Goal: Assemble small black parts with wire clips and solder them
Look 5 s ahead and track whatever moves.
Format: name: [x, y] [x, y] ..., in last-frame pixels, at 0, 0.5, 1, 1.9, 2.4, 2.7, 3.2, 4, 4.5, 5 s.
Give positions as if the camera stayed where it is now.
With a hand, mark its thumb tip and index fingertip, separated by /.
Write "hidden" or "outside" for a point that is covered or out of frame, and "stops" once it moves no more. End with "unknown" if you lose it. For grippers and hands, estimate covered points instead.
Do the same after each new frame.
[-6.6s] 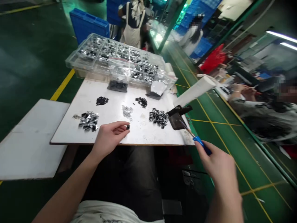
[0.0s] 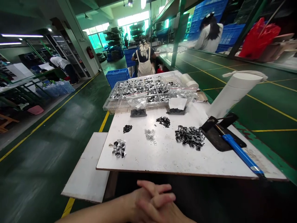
small shiny silver-black part: hidden hidden hidden [120, 141] [151, 143] [150, 145] [149, 144] [150, 145] [151, 144] [153, 144]
left hand: [159, 205]/[161, 196] [126, 142]/[129, 140] [126, 143]/[124, 138] [125, 141]/[128, 139] [150, 146]/[152, 144] [150, 147]/[149, 146] [151, 147]/[150, 145] [152, 147]/[153, 143] [153, 147]/[151, 142] [155, 149]/[152, 142]

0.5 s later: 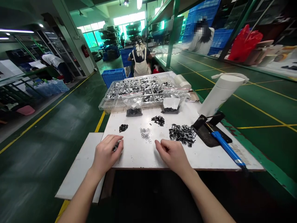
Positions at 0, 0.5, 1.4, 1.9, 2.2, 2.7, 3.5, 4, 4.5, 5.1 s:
small shiny silver-black part: hidden hidden [116, 140] [145, 142] [144, 143] [144, 143] [144, 143] [145, 142] [147, 142] [148, 144]
left hand: [122, 141]/[125, 139] [122, 142]/[119, 138] [120, 140]/[123, 138] [145, 145]/[146, 143] [145, 145]/[144, 144] [145, 145]/[145, 143] [146, 145]/[148, 141] [148, 145]/[145, 141] [149, 147]/[147, 140] [149, 147]/[150, 142]
right hand: [156, 143]/[168, 154] [156, 143]/[170, 152] [156, 143]/[168, 153] [150, 142]/[150, 141] [150, 141]/[149, 142] [152, 142]/[150, 143] [155, 139]/[150, 140] [152, 141]/[147, 141] [150, 144]/[150, 143] [150, 145]/[148, 143]

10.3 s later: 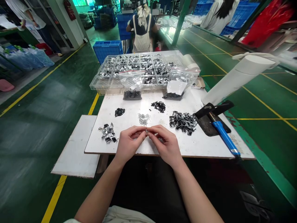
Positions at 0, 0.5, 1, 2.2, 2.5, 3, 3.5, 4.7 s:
right hand: [149, 134]/[145, 130] [149, 135]/[145, 132] [150, 134]/[145, 132] [150, 134]/[146, 133] [150, 134]/[146, 133] [150, 135]/[146, 135] [147, 134]/[146, 131] [151, 114]/[147, 114]

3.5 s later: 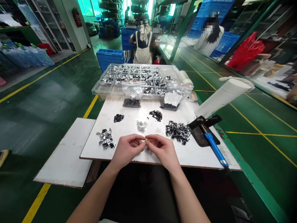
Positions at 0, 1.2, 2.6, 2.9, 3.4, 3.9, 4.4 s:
tiny black plastic piece: hidden [146, 121] [145, 140] [145, 140] [145, 140] hidden hidden
left hand: [147, 143]/[147, 140] [145, 140]/[146, 135] [145, 141]/[145, 134] [144, 141]/[145, 135] stops
right hand: [145, 141]/[144, 139] [149, 122]/[145, 122] [146, 142]/[146, 139] stops

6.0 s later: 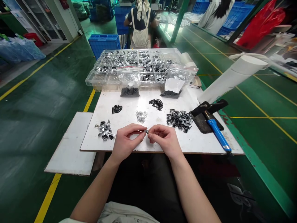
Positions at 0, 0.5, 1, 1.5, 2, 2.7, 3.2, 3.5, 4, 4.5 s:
right hand: [147, 134]/[149, 135] [147, 134]/[148, 134] [144, 135]/[147, 134] [144, 136]/[145, 134] [145, 133]/[146, 134] [144, 132]/[143, 132] [147, 133]/[149, 131] [148, 132]/[146, 129] [149, 132]/[144, 129] [148, 133]/[143, 129]

